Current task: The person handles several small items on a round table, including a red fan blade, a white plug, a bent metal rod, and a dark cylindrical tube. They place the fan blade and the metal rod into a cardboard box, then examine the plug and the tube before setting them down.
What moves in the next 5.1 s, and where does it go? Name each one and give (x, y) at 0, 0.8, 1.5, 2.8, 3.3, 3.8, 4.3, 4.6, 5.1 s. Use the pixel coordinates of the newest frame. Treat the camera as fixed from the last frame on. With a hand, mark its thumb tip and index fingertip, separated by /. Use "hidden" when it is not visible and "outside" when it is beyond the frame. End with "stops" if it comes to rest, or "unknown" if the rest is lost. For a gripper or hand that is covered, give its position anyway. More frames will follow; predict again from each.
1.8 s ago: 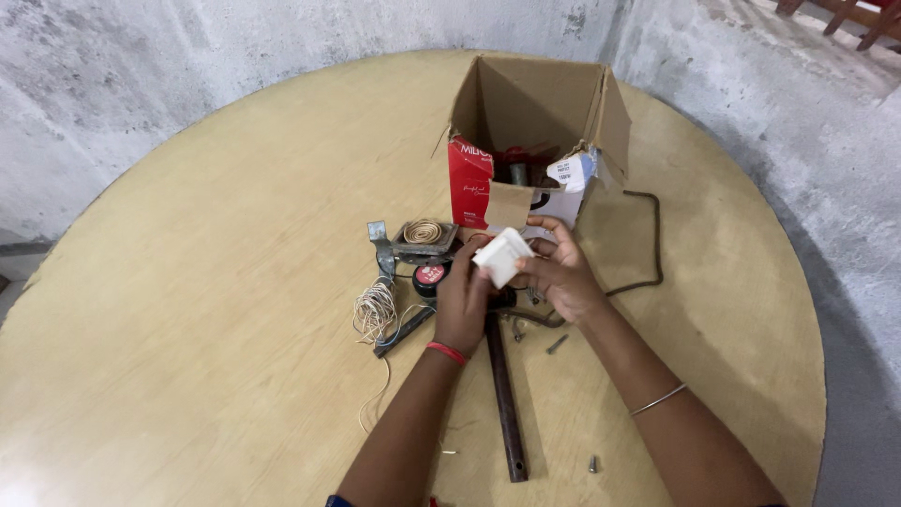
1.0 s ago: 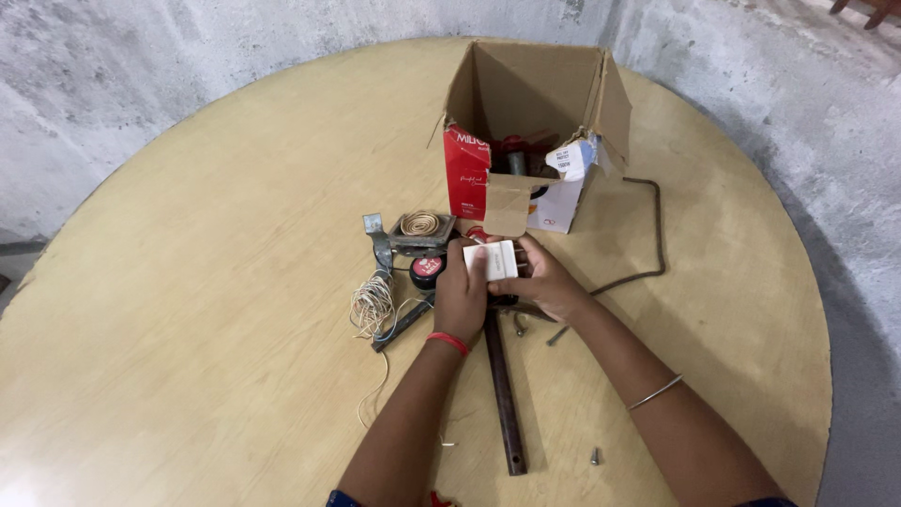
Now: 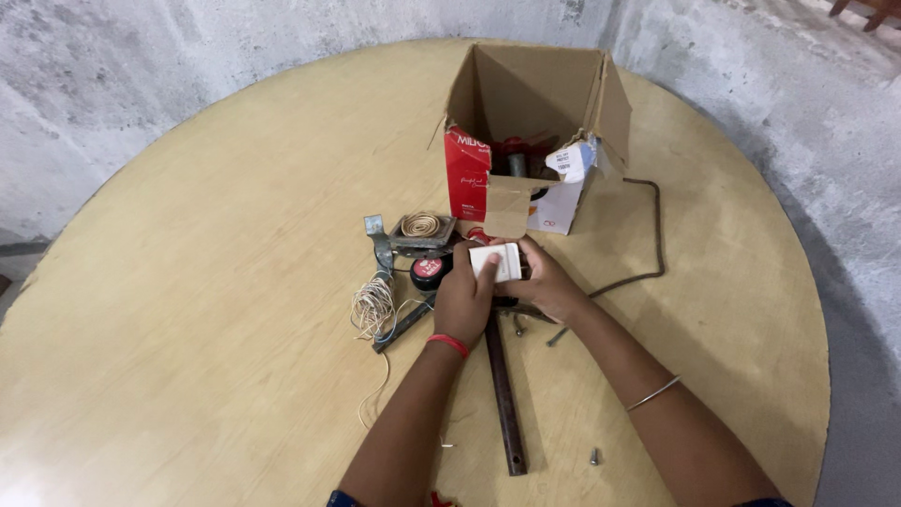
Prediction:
left hand: (496, 254)/(480, 249) (491, 256)/(478, 250) (494, 256)/(482, 245) (480, 257)/(472, 256) (480, 255)/(472, 255) (485, 257)/(478, 253) (467, 254)/(466, 235) (495, 261)/(467, 241) (487, 256)/(468, 249)
right hand: (498, 288)/(494, 245) (495, 290)/(493, 246) (516, 243)/(495, 246) (508, 281)/(488, 247) (506, 274)/(487, 246) (513, 256)/(496, 249) (500, 295)/(483, 248) (502, 275)/(493, 237) (507, 253)/(487, 244)

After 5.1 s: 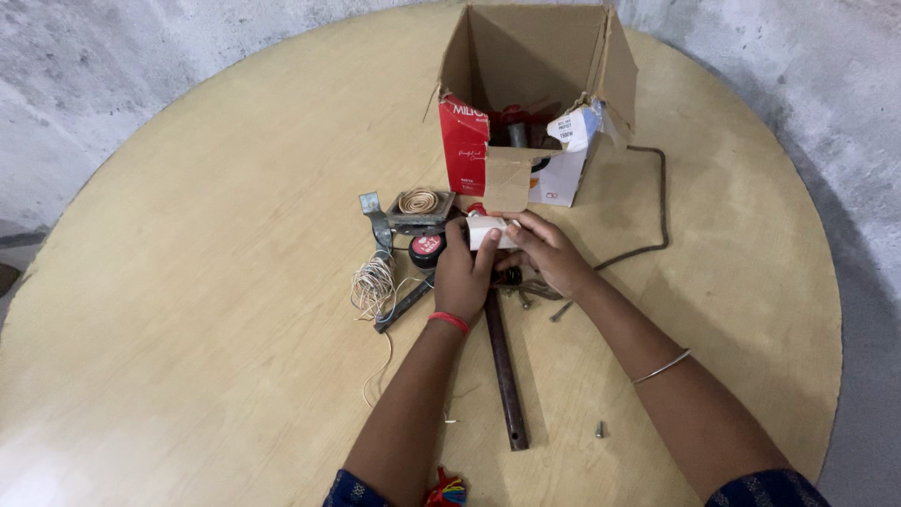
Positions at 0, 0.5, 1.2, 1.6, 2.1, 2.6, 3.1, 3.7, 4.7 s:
white plug adapter: (491, 232) (493, 234) (509, 233) (509, 240) (508, 235) (508, 237) (504, 239) (501, 235) (497, 240)
left hand: (492, 230)/(472, 223) (483, 229)/(473, 225) (487, 230)/(484, 235) (488, 233)/(498, 235) (499, 237)/(490, 239) (489, 230)/(491, 240) (480, 228)/(489, 215) (477, 224)/(484, 218) (507, 237)/(488, 223)
right hand: (512, 226)/(492, 218) (508, 226)/(490, 216) (508, 244)/(501, 213) (520, 222)/(499, 214) (528, 214)/(508, 214) (515, 226)/(503, 222) (495, 260)/(495, 222) (491, 247)/(499, 212) (518, 221)/(496, 228)

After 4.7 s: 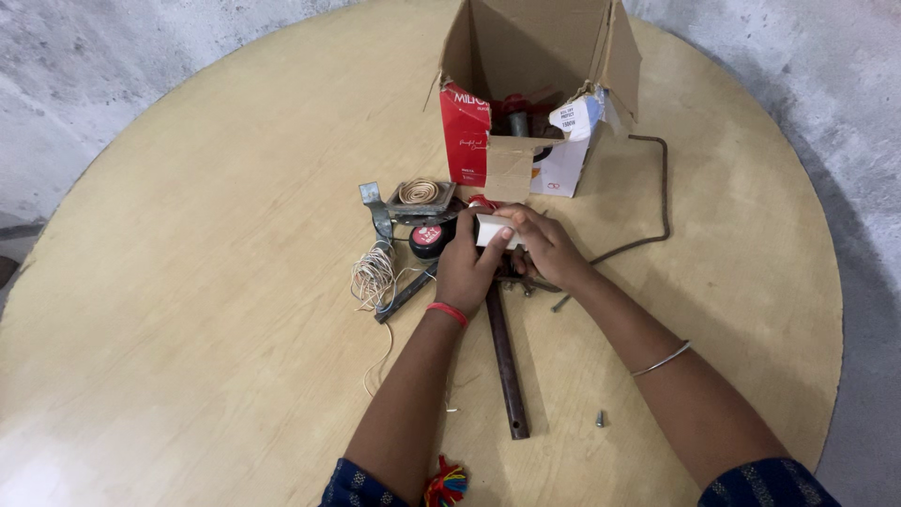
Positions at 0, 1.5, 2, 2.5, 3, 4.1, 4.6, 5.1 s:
left hand: (507, 229)/(488, 216) (452, 213)/(476, 202) (483, 215)/(472, 202) (480, 217)/(474, 205) (475, 215)/(472, 204) (462, 209)/(476, 194) (473, 212)/(477, 194) (471, 212)/(475, 201)
right hand: (519, 214)/(496, 221) (506, 250)/(488, 205) (508, 242)/(490, 208) (510, 240)/(493, 211) (509, 239)/(491, 212) (506, 248)/(491, 205) (507, 230)/(490, 205) (504, 233)/(489, 206)

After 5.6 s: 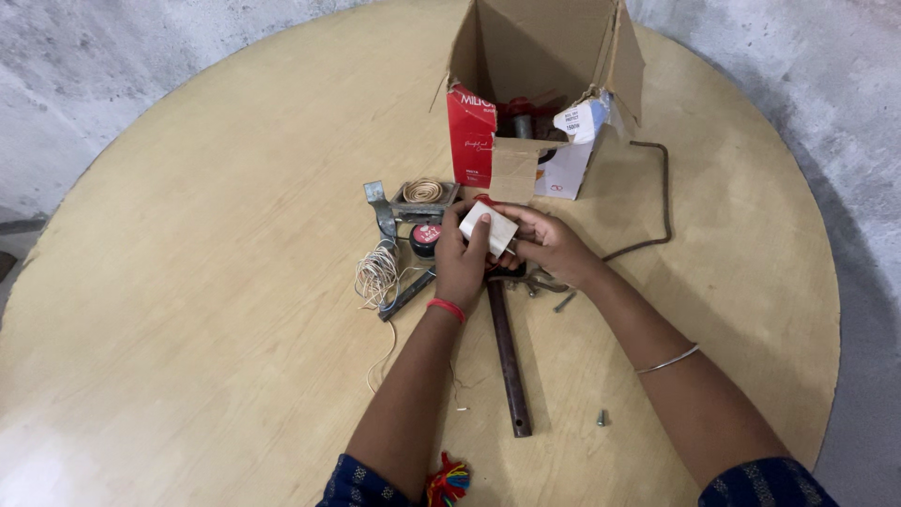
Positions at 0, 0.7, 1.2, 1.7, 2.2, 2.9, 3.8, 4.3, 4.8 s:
white plug adapter: (489, 228) (490, 217) (489, 189) (538, 122) (537, 120) hidden hidden hidden hidden
left hand: (486, 217)/(478, 206) (485, 207)/(463, 189) (484, 189)/(467, 178) (540, 173)/(513, 118) (530, 182)/(513, 125) (514, 214)/(516, 212) (501, 256)/(499, 247) (511, 267)/(503, 244) (521, 277)/(520, 262)
right hand: (512, 246)/(493, 207) (512, 237)/(501, 197) (520, 215)/(510, 184) (550, 187)/(553, 126) (540, 197)/(551, 131) (533, 227)/(527, 220) (512, 294)/(519, 279) (520, 277)/(523, 281) (534, 274)/(535, 262)

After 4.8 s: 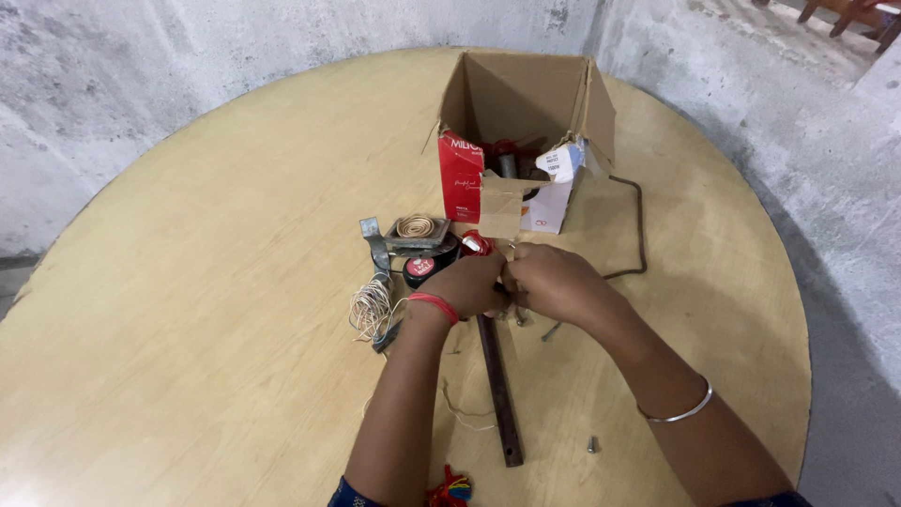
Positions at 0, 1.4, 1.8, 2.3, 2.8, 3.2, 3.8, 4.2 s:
bent metal rod: (619, 273) (575, 254) (584, 250) (582, 253) (567, 241) (525, 228) (522, 222) (515, 218)
left hand: (507, 306)/(506, 291) (502, 231)/(490, 238) (511, 206)/(487, 250) (524, 214)/(495, 256) (505, 204)/(467, 239) (478, 196)/(462, 221) (535, 211)/(501, 232) (496, 204)/(468, 235)
right hand: (520, 302)/(520, 290) (504, 259)/(526, 267) (512, 254)/(542, 245) (515, 253)/(536, 239) (522, 245)/(550, 240) (531, 240)/(563, 235) (539, 241)/(558, 234) (557, 224)/(553, 202)

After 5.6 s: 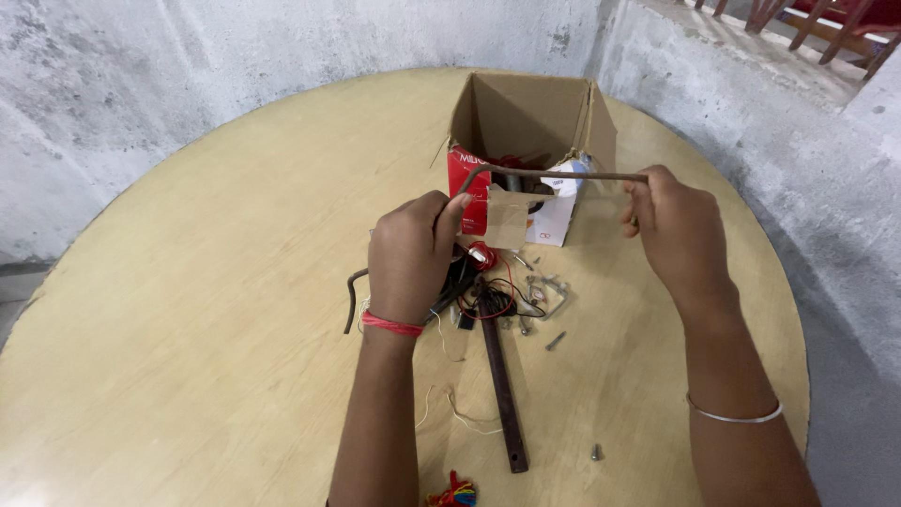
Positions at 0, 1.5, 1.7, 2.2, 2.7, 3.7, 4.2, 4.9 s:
bent metal rod: (507, 170) (531, 202) (540, 207) (544, 212) (554, 241) (580, 234) (587, 238) (573, 235)
left hand: (464, 194)/(450, 226) (503, 218)/(477, 245) (516, 225)/(491, 248) (526, 229)/(500, 252) (552, 248)/(530, 262) (546, 250)/(527, 258) (554, 252)/(540, 257) (546, 238)/(528, 253)
right hand: (634, 184)/(627, 188) (573, 226)/(580, 221) (569, 228)/(573, 218) (566, 230)/(568, 213) (566, 244)/(546, 224) (619, 224)/(607, 211) (564, 247)/(558, 247) (591, 236)/(580, 221)

